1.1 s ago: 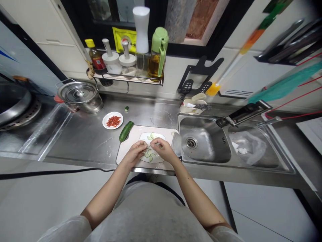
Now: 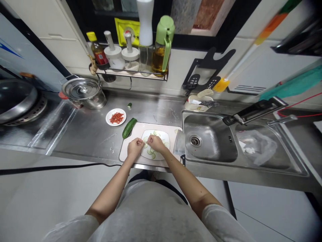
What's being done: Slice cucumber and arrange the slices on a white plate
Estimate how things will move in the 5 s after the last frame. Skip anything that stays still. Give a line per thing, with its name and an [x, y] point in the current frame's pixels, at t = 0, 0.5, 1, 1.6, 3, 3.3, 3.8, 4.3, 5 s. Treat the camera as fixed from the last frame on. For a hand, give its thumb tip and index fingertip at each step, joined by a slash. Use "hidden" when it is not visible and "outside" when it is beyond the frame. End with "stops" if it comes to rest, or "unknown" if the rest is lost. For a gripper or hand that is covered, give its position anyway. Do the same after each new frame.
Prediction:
left hand: [143, 143]/[143, 143] [142, 142]/[142, 143] [142, 142]/[141, 140] [145, 140]/[142, 139] [132, 144]/[129, 144] [131, 144]/[129, 143] [115, 123]/[115, 122] [119, 120]/[120, 120] [120, 120]/[120, 121]
right hand: [149, 142]/[148, 142] [149, 140]/[148, 142] [149, 140]/[149, 140] [151, 141]/[153, 141] [192, 155]/[190, 156] [189, 154]/[188, 155] [189, 152]/[190, 153] unknown

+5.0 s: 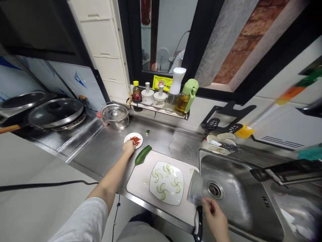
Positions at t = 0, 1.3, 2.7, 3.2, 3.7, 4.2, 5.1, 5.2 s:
small red chili piece: hidden [133, 142] [170, 163] [171, 167] [167, 168] stops
left hand: [135, 145]/[135, 145] [136, 144]/[134, 144] [171, 163]/[169, 160] [172, 164]/[170, 161] [166, 167]/[165, 165] stops
right hand: [203, 199]/[203, 201] [198, 197]/[197, 199] [172, 168]/[170, 165] [173, 168]/[172, 170] stops

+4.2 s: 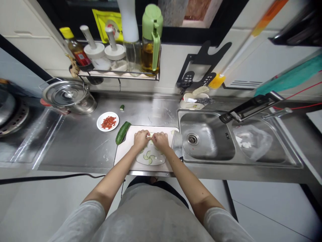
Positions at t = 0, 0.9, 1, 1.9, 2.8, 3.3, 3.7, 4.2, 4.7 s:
small red chili piece: hidden hidden hidden hidden [108, 123] [104, 120] [132, 134] [154, 155] [157, 155]
left hand: [150, 137]/[149, 136] [151, 137]/[149, 135] [150, 137]/[149, 135] [113, 132]/[113, 131] [111, 125]/[110, 125] [108, 119]/[106, 120] [134, 134]/[131, 134] [152, 155]/[153, 155] [155, 157]/[156, 157]
right hand: [152, 137]/[154, 139] [153, 137]/[154, 138] [154, 136]/[155, 137] [166, 147]/[167, 150] [165, 147]/[166, 149] [165, 147]/[166, 149] [161, 148]/[161, 149] [157, 157]/[156, 157] [160, 156]/[159, 157]

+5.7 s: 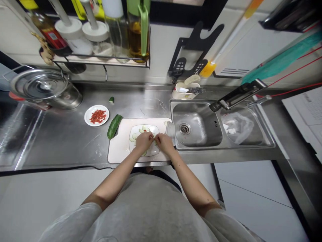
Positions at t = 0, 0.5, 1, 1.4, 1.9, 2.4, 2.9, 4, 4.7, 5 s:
small red chili piece: hidden hidden hidden hidden hidden hidden [100, 115] [131, 132] [143, 146] [144, 148]
left hand: [152, 138]/[152, 138] [153, 138]/[153, 138] [153, 138]/[153, 139] [152, 137]/[153, 137] [127, 136]/[126, 134] [100, 127]/[100, 126] [102, 117]/[102, 117] [131, 132]/[131, 132] [142, 146]/[144, 147] [142, 148]/[144, 148]
right hand: [156, 138]/[156, 140] [156, 138]/[156, 139] [157, 137]/[157, 138] [158, 137]/[158, 137] [169, 138]/[169, 139] [166, 138]/[167, 139] [162, 140]/[163, 142] [151, 138]/[151, 139] [146, 147]/[146, 150] [146, 148]/[146, 150]

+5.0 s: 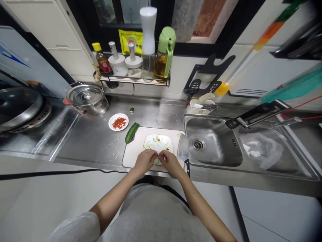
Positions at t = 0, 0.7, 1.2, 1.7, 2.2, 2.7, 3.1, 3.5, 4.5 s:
left hand: [155, 155]/[157, 156] [151, 153]/[152, 152] [152, 156]/[152, 156] [153, 156]/[153, 155] [154, 156]/[154, 156] [154, 156]/[154, 156] [149, 151]/[148, 151] [144, 150]/[144, 150] [120, 125]/[120, 124]
right hand: [159, 156]/[159, 158] [159, 157]/[159, 159] [158, 157]/[158, 159] [157, 156]/[157, 158] [158, 157]/[158, 157] [158, 156]/[158, 157] [171, 149]/[171, 151] [177, 151]/[177, 153] [171, 150]/[171, 152]

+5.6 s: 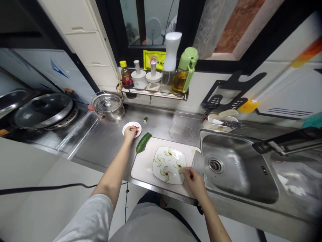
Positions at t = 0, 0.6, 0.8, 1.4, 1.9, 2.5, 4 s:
small red chili piece: [135, 129] [160, 155] [161, 158] [160, 159] stops
left hand: [139, 128]/[137, 128] [160, 157]/[160, 155] [160, 160]/[161, 157] [158, 158]/[160, 155] [155, 158]/[155, 155] [157, 159]/[156, 156] [154, 156]/[154, 154]
right hand: [184, 170]/[183, 173] [170, 164]/[168, 164] [165, 163]/[163, 162] [164, 161]/[163, 163] [162, 159]/[161, 162] [161, 159]/[161, 162] [168, 158]/[167, 159]

